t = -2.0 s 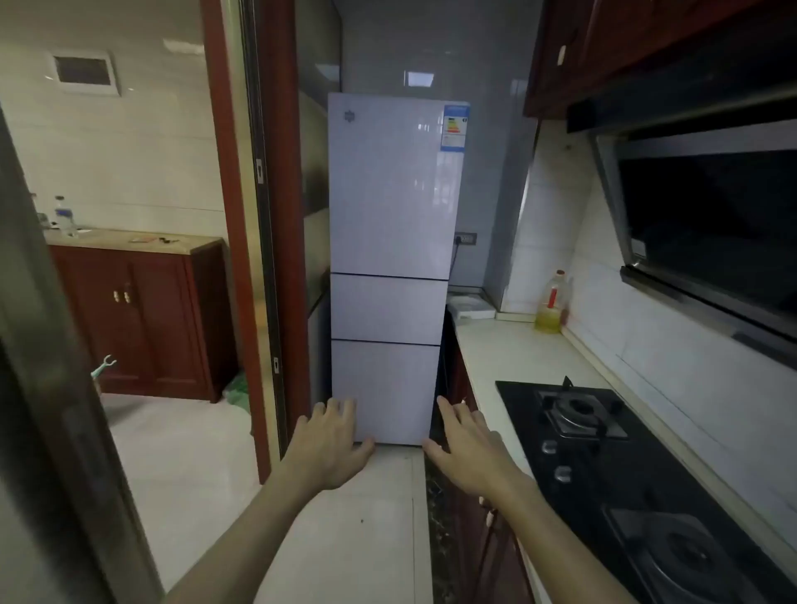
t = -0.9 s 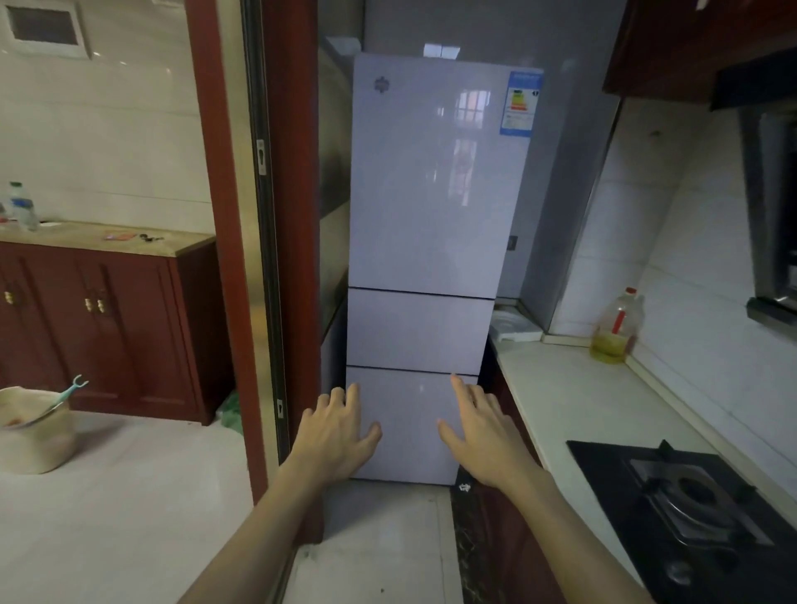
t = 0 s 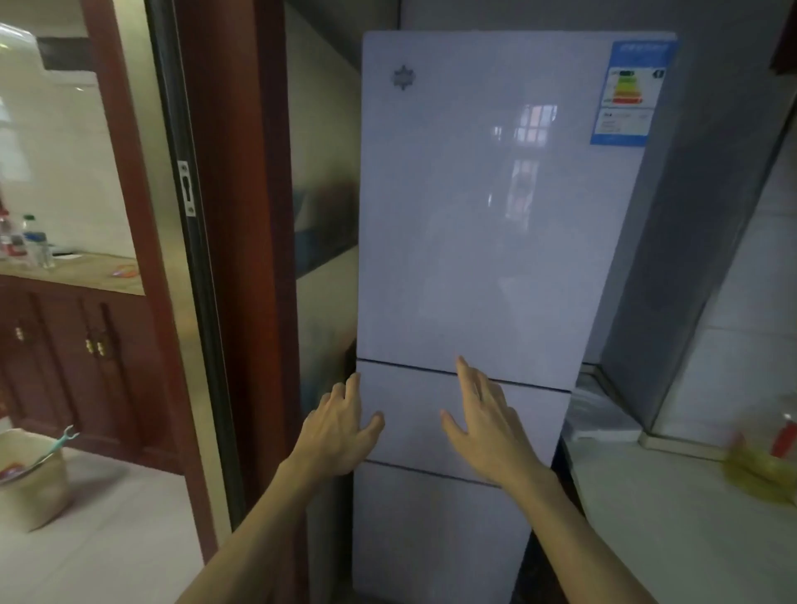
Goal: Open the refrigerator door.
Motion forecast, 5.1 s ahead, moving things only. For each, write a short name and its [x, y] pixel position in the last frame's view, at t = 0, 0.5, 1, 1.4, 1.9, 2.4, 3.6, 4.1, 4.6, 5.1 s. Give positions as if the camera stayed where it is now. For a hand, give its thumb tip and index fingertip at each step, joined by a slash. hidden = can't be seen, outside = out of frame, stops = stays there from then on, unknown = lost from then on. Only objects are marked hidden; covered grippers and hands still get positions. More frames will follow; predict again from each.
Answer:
white upper refrigerator door: [492, 212] [492, 212] [492, 212] [464, 208] [464, 210] [460, 217] [525, 216] [614, 239] [714, 265] [777, 264]
left hand: [384, 409]/[362, 371] [378, 288]/[366, 271] [395, 237]/[354, 224] [392, 251]/[366, 231] [391, 250]/[358, 231] [388, 256]/[354, 235] [463, 320]/[407, 257] [614, 423]/[573, 320] [780, 491]/[768, 370] outside
right hand: [441, 404]/[462, 349] [404, 255]/[421, 206] [374, 200]/[382, 159] [368, 192]/[381, 155] [367, 191]/[380, 155] [363, 192]/[377, 155] [412, 220]/[457, 142] [615, 248]/[708, 134] outside outside

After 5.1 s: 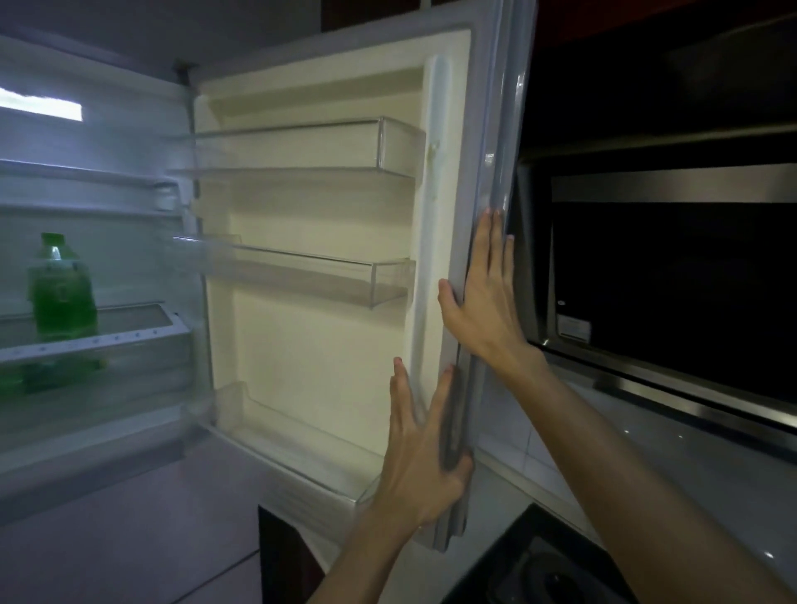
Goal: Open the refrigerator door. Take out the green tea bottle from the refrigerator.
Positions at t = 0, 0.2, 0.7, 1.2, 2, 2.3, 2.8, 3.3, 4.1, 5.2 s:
green bottle cap: [52, 238] [52, 238] [52, 238] [52, 238] [52, 238] [52, 238] [52, 238] [52, 238] [52, 238] [35, 236]
left hand: [474, 447]/[450, 362] [485, 434]/[465, 351] [498, 422]/[473, 347] [415, 420]/[386, 348] outside outside outside outside [47, 330]/[28, 304] [58, 314]/[5, 270]
right hand: [443, 281]/[492, 213] [457, 279]/[500, 214] [461, 276]/[503, 216] [457, 302]/[484, 263] [15, 603]/[45, 502] [12, 564]/[32, 480] [61, 449]/[71, 398] [65, 384]/[76, 342] [59, 285]/[87, 257] [40, 293]/[55, 253]

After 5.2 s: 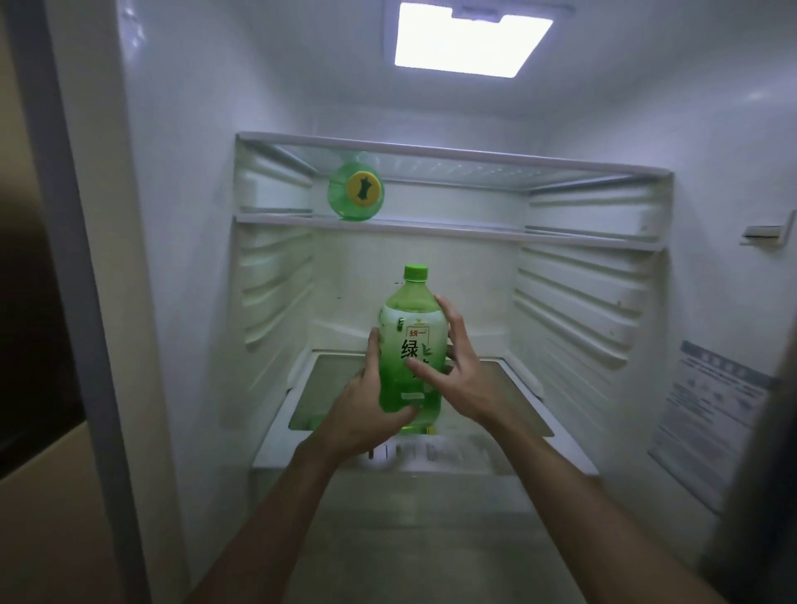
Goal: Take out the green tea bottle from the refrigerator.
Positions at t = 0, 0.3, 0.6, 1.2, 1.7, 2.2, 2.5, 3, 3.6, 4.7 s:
large green tea bottle: [412, 355] [411, 355] [411, 348] [427, 421] [460, 544] outside hidden hidden hidden hidden
green bottle cap: [416, 271] [416, 273] [418, 255] [435, 293] [484, 359] hidden hidden hidden hidden hidden
left hand: [426, 406]/[376, 321] [422, 414]/[376, 323] [415, 421]/[373, 319] [425, 537]/[371, 378] outside/[378, 494] unknown
right hand: [407, 363]/[431, 299] [399, 359]/[431, 289] [405, 349]/[438, 281] [417, 428]/[462, 332] [450, 578]/[524, 407] unknown

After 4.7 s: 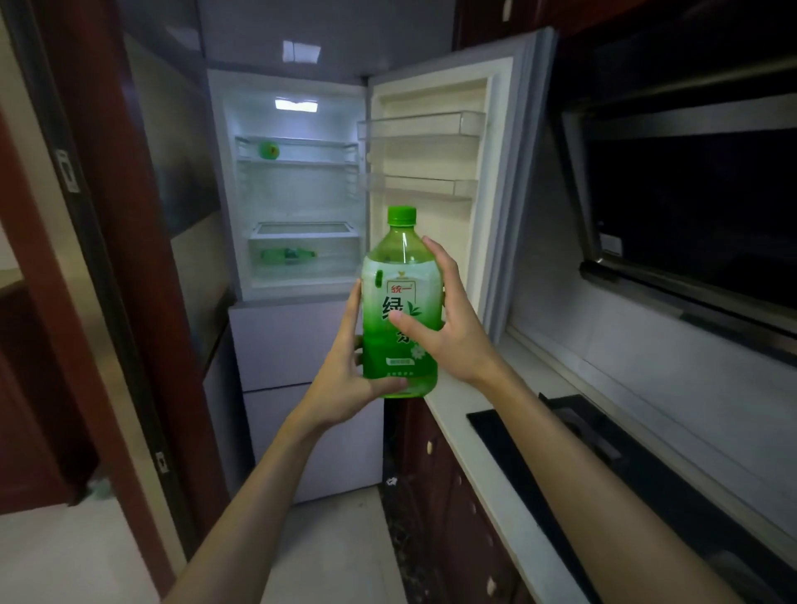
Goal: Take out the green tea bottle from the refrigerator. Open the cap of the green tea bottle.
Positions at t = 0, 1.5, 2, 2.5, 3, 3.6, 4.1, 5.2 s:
large green tea bottle: [401, 311] hidden hidden hidden outside outside outside outside
green bottle cap: [401, 215] hidden hidden hidden outside outside hidden outside

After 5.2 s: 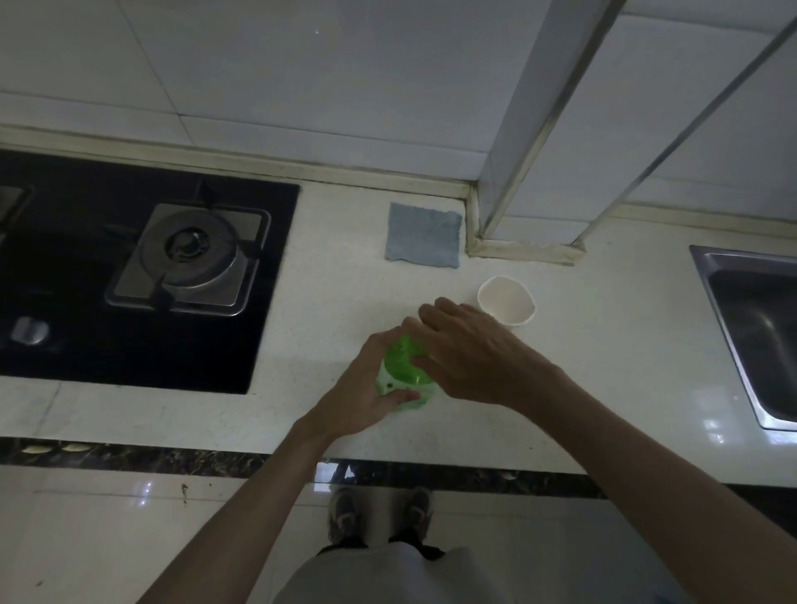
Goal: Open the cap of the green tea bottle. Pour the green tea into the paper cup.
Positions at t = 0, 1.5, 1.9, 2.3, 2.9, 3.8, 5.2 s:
green bottle cap: [415, 345] [425, 341] [430, 338] [539, 391] [518, 412] [518, 412] hidden
white paper cup with red logo: [504, 304] [504, 304] [504, 304] [504, 304] [504, 304] [499, 303] outside
right hand: [408, 357]/[413, 325] [441, 387]/[412, 343] [430, 376]/[403, 347] [513, 394]/[523, 385] [500, 418]/[517, 384] [476, 324]/[507, 293] outside

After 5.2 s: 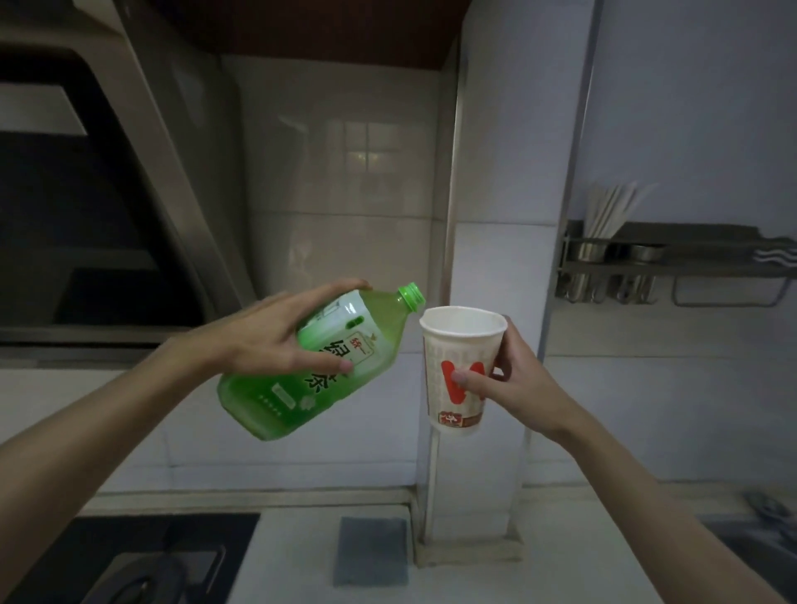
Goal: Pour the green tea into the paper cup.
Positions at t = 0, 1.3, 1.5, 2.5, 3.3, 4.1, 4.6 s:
large green tea bottle: [318, 365] [303, 328] [307, 327] [308, 327] [326, 407] [350, 570] outside
white paper cup with red logo: [460, 367] [446, 381] [443, 382] [452, 393] [481, 379] [482, 513] [481, 586]
left hand: [355, 365]/[373, 281] [346, 338]/[393, 265] [350, 342]/[395, 265] [354, 344]/[407, 275] [349, 417]/[358, 339] [363, 595]/[353, 512] outside/[354, 586]
right hand: [455, 377]/[464, 324] [438, 384]/[446, 335] [437, 385]/[444, 338] [445, 397]/[452, 349] [474, 377]/[489, 348] [474, 538]/[500, 493] outside/[495, 571]

